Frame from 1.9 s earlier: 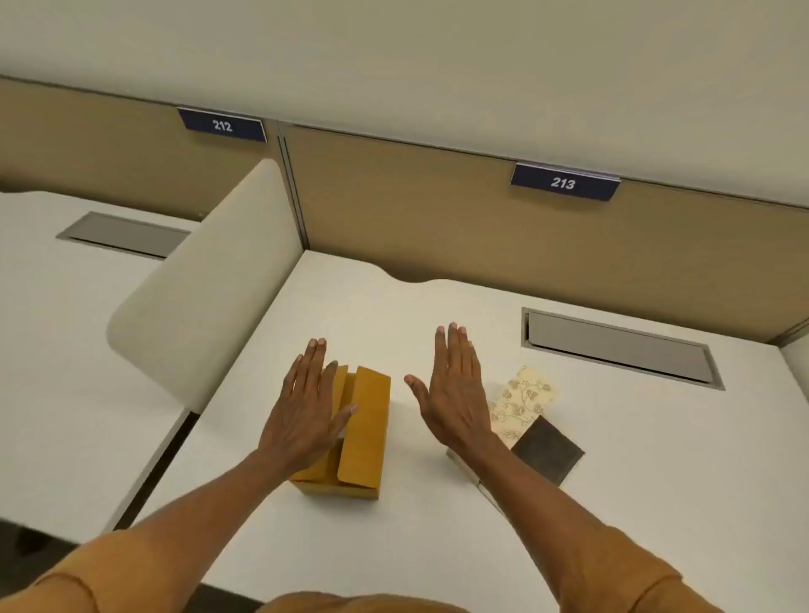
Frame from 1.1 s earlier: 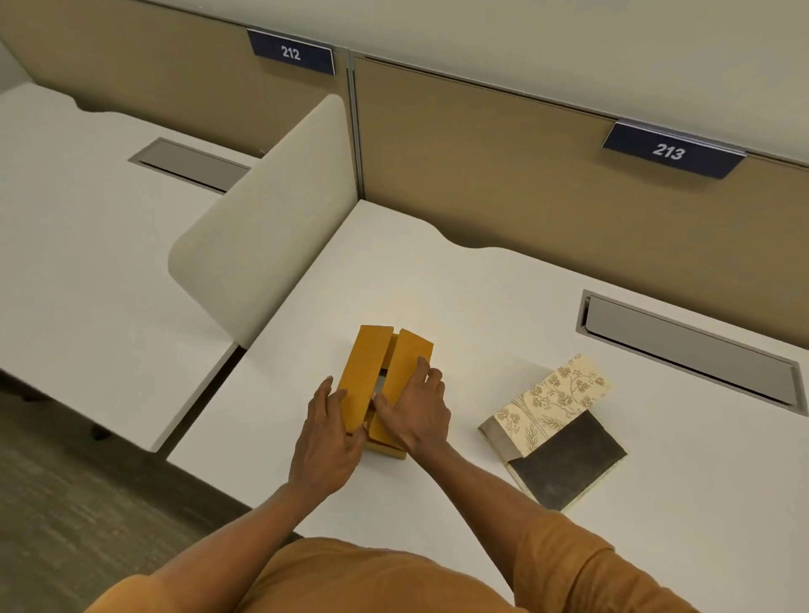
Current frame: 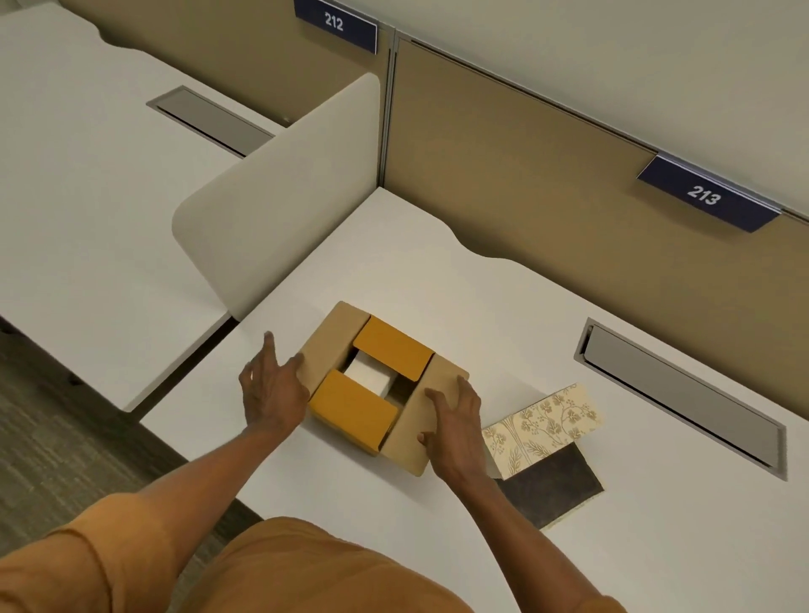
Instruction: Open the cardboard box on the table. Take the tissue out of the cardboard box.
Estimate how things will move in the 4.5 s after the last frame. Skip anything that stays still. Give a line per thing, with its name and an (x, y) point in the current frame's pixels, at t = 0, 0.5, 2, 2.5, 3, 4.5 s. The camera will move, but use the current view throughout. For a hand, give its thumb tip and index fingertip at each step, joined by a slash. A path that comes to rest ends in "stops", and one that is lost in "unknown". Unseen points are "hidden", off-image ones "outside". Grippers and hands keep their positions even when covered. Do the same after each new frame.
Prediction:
left hand: (293, 383)/(298, 358) (355, 372)/(297, 357) (342, 440)/(312, 369) (343, 438)/(312, 369) (344, 436)/(312, 367) (350, 437)/(314, 368)
right hand: (419, 433)/(430, 386) (405, 413)/(410, 378) (399, 361)/(426, 337) (353, 371)/(388, 373) (354, 371)/(387, 383) (350, 361)/(382, 380)

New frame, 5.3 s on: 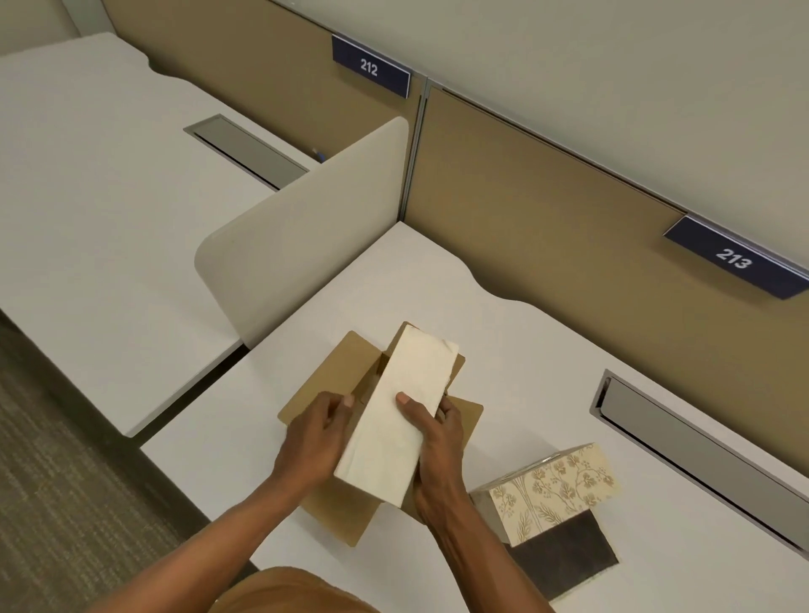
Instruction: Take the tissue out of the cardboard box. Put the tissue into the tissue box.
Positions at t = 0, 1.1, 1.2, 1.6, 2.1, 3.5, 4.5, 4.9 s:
stack of white tissues: (398, 415) (439, 488) (441, 490) (446, 497) (471, 486) (536, 514) (623, 559) (635, 567)
left hand: (356, 395)/(350, 405) (448, 510)/(442, 459) (450, 512)/(445, 460) (450, 520)/(451, 468) (473, 508)/(470, 459) (544, 369)/(516, 408) (650, 597)/(620, 455) (666, 612)/(638, 478)
right hand: (395, 398)/(421, 393) (499, 390)/(505, 397) (506, 392)/(501, 402) (513, 401)/(514, 416) (570, 440)/(502, 452) (542, 487)/(535, 473) (616, 533)/(578, 504) (627, 545)/(589, 510)

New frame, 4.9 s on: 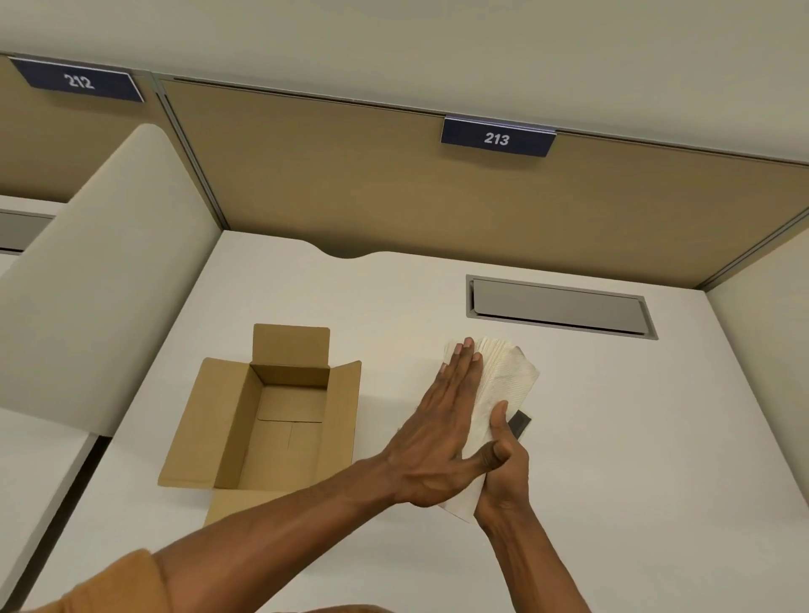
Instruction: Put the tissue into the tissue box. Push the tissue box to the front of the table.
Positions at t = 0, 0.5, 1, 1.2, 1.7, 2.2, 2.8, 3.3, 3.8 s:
stack of white tissues: (487, 421) (496, 446) (503, 461) (493, 447) (481, 432) (480, 428) (490, 436) (478, 407) (497, 433)
cream floral tissue box: (518, 423) (518, 423) (471, 396) (471, 392) (473, 390) (474, 389) (488, 399) (486, 419) (502, 433)
left hand: (507, 441)/(472, 352) (479, 474)/(444, 431) (449, 431)/(424, 404) (457, 439)/(420, 386) (452, 443)/(428, 391) (453, 445)/(428, 390) (471, 460)/(446, 399) (476, 483)/(471, 425) (455, 504)/(473, 449)
right hand: (495, 406)/(470, 397) (514, 431)/(488, 424) (509, 459)/(512, 451) (499, 444)/(505, 441) (484, 428)/(490, 424) (483, 423)/(490, 420) (484, 423)/(490, 426) (505, 458)/(501, 441) (523, 462)/(518, 453)

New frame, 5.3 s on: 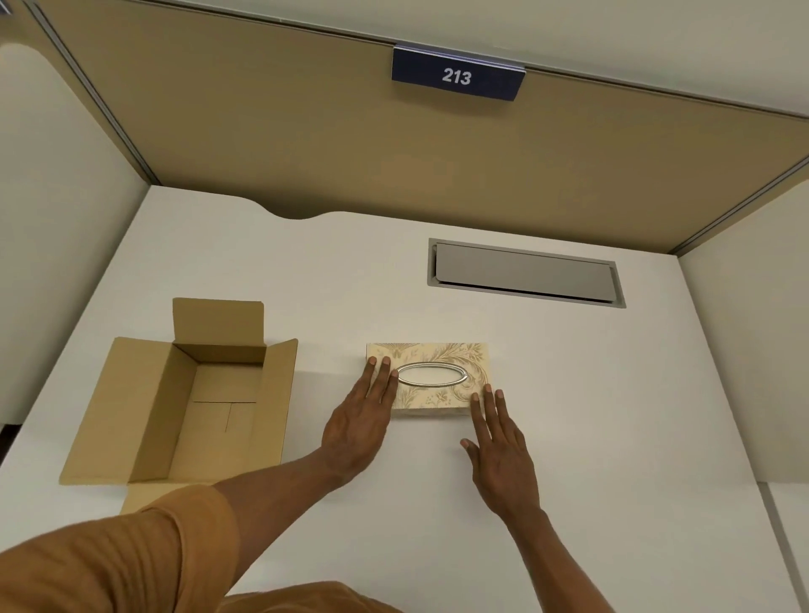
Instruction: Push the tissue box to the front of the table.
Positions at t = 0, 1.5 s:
stack of white tissues: (431, 374) (443, 288)
cream floral tissue box: (429, 378) (442, 295)
left hand: (363, 407)/(394, 368) (383, 316)/(407, 279)
right hand: (468, 434)/(479, 394) (457, 359)/(484, 309)

